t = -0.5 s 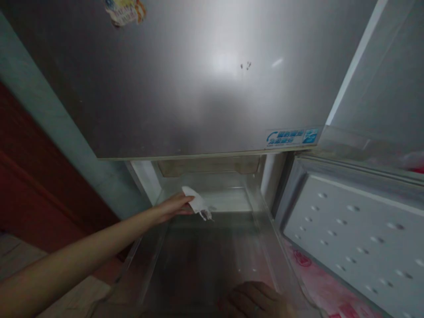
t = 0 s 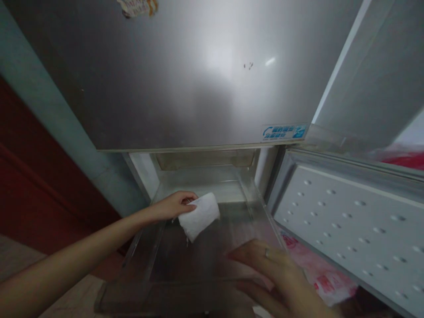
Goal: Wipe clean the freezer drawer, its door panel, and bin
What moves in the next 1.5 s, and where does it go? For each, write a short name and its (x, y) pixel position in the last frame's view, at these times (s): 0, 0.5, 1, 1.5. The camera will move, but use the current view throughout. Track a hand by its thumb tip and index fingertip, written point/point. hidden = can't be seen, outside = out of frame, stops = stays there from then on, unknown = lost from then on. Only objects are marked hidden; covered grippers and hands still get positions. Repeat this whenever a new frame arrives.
white paper wipe: (200, 216) (198, 228) (203, 239) (186, 256)
left hand: (200, 208)/(199, 208) (202, 224)/(200, 227) (151, 250)/(165, 244) outside
right hand: (234, 281)/(224, 260) (206, 229)/(200, 217) (208, 231)/(210, 240) (199, 250)/(188, 257)

